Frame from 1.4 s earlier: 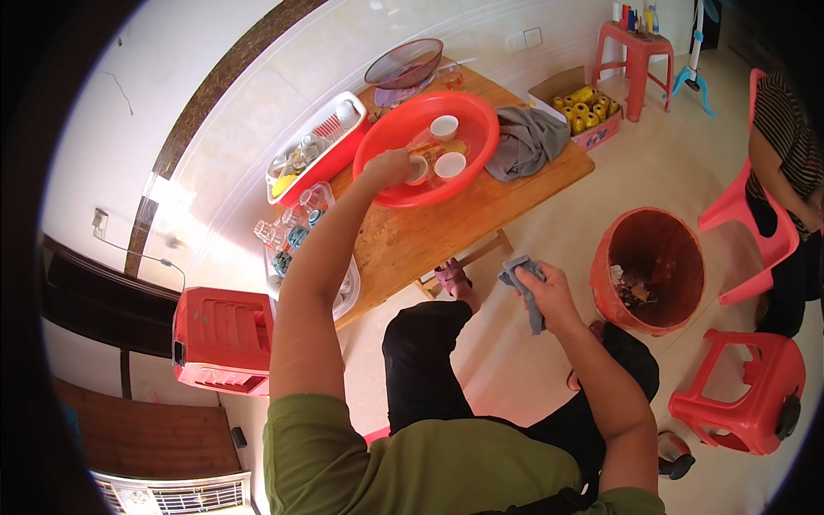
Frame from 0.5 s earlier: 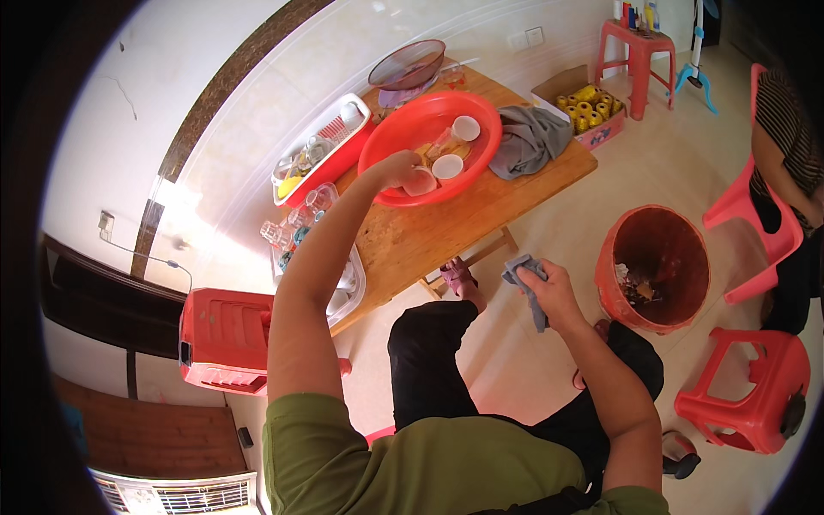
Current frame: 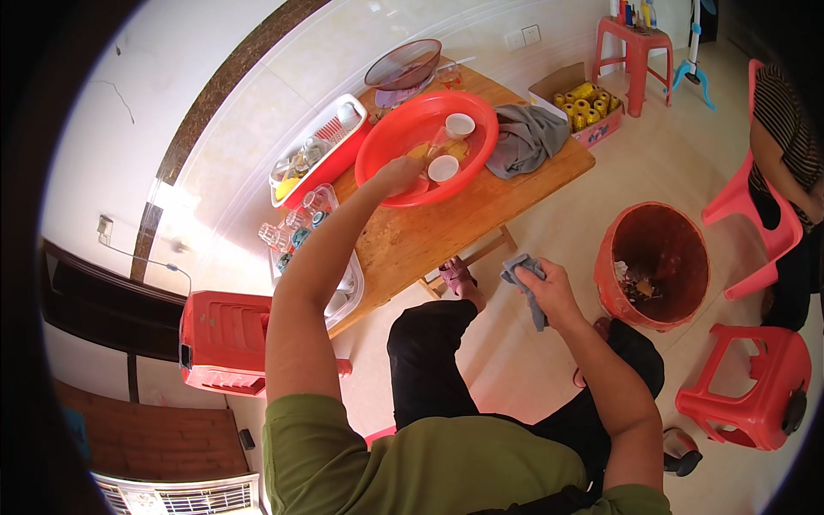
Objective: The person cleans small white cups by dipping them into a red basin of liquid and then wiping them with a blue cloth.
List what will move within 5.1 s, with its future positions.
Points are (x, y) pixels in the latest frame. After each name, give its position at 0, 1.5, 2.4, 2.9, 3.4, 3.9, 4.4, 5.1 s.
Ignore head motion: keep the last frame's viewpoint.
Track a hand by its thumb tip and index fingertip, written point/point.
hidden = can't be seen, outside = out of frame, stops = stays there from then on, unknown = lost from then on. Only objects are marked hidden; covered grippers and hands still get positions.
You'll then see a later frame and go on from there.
blue-grey cloth: (527, 281) (518, 281) (519, 259) (521, 273) (503, 276) (505, 280) (494, 302) (489, 312)
small white cup: (415, 184) (400, 149) (521, 234) (519, 271) (506, 267) (502, 280) (495, 281) (484, 283)
left hand: (420, 176)/(420, 166) (411, 157)/(407, 128) (504, 218)/(522, 224) (519, 240)/(527, 252) (501, 230)/(514, 254) (505, 245)/(513, 265) (494, 247)/(511, 272) (487, 254)/(503, 272)
right hand: (518, 269)/(519, 276) (518, 279)/(522, 263) (526, 267)/(519, 249) (528, 285)/(527, 281) (508, 295)/(502, 272) (505, 300)/(503, 288) (497, 300)/(504, 290) (491, 309)/(495, 293)

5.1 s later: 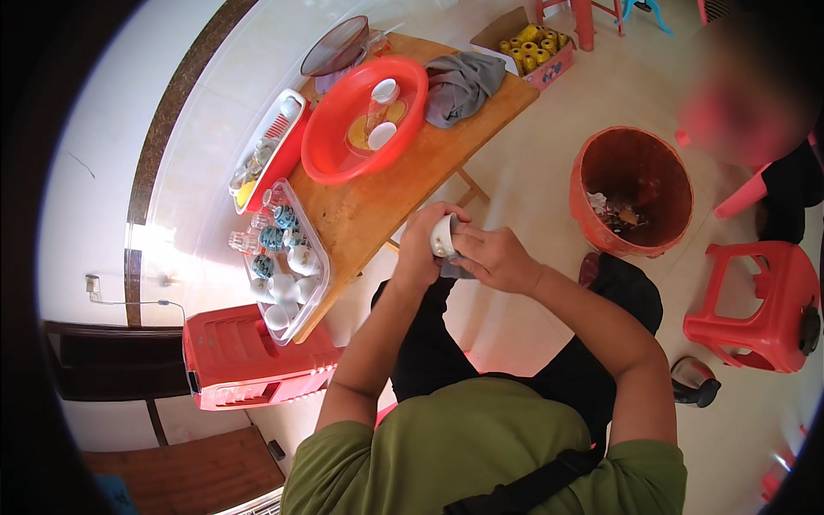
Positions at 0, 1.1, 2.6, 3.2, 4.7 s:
blue-grey cloth: (455, 265) (454, 232) (497, 211) (507, 200) (484, 200)
small white cup: (443, 237) (453, 235) (468, 192) (506, 205) (471, 206)
left hand: (439, 207)/(460, 222) (446, 215)/(466, 206) (459, 206)/(478, 204) (503, 225)/(511, 217) (458, 221)/(471, 213)
right hand: (456, 262)/(456, 245) (461, 236)/(458, 210) (506, 189)/(489, 185) (527, 178)/(507, 185) (480, 205)/(486, 174)

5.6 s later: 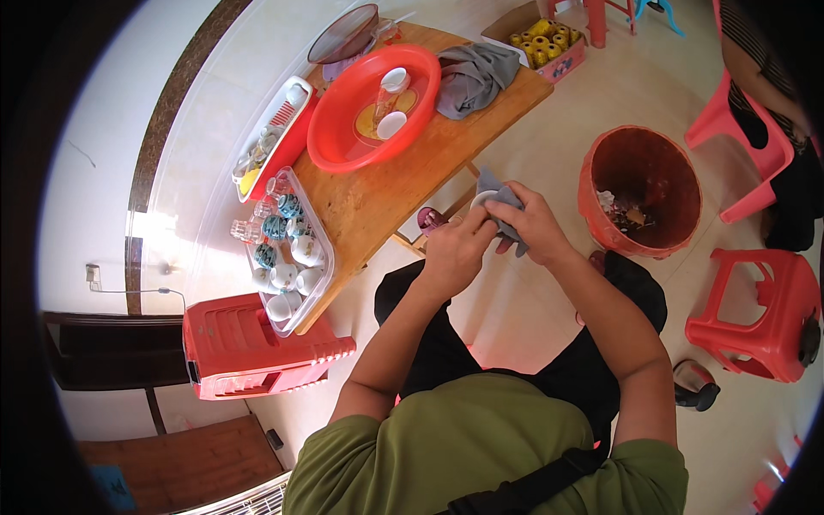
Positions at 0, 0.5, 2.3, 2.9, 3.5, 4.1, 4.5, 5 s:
blue-grey cloth: (503, 209) (503, 234) (484, 232) (475, 243) (471, 244) stops
small white cup: (487, 205) (482, 227) (294, 275) hidden hidden hidden hidden hidden
small white cup: (391, 125) (391, 125) (391, 125) (391, 125) (376, 143) (375, 138) (369, 141) (376, 139)
left hand: (486, 238)/(491, 225) (503, 249)/(481, 204) (306, 269)/(285, 266) (314, 212)/(298, 206) (383, 137)/(375, 137) (372, 136)/(363, 136) (369, 137)/(362, 137) (372, 135)/(369, 133)
right hand: (492, 199)/(488, 201) (482, 214)/(480, 218) (488, 238)/(479, 222) (476, 251)/(474, 236) (483, 255)/(477, 240) stops

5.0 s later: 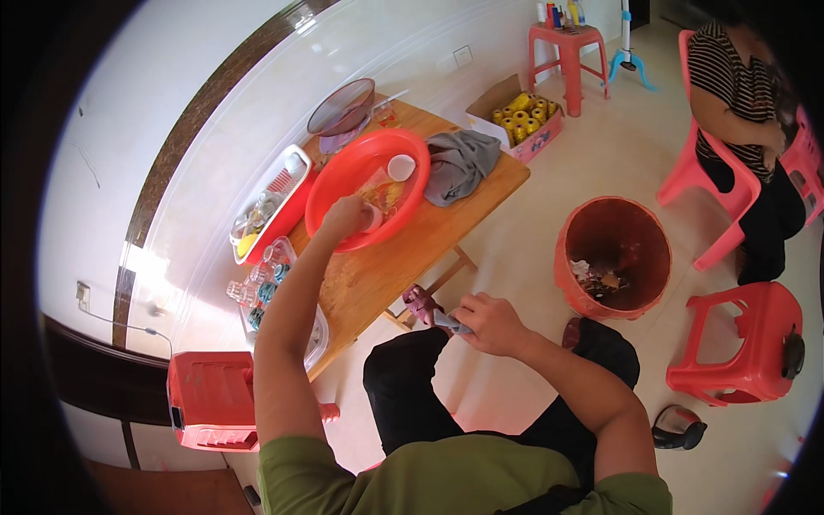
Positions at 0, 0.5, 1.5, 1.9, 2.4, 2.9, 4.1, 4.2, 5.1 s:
blue-grey cloth: (451, 322) (447, 322) (437, 320) (434, 321) (432, 320) (435, 319) stops
small white cup: (369, 218) (363, 219) (360, 214) hidden hidden hidden (366, 217) (365, 217) (350, 200)
left hand: (365, 213)/(362, 211) (366, 210)/(369, 204) (359, 209)/(350, 208) (368, 214)/(369, 207) (357, 210)/(353, 206) (368, 214)/(371, 212) (370, 226)/(372, 218) (369, 224)/(370, 211) (358, 203)/(345, 186)
right hand: (464, 332)/(459, 320) (461, 333)/(462, 322) (452, 334)/(455, 318) (452, 331)/(448, 315) (447, 333)/(453, 320) (450, 332)/(454, 318) stops

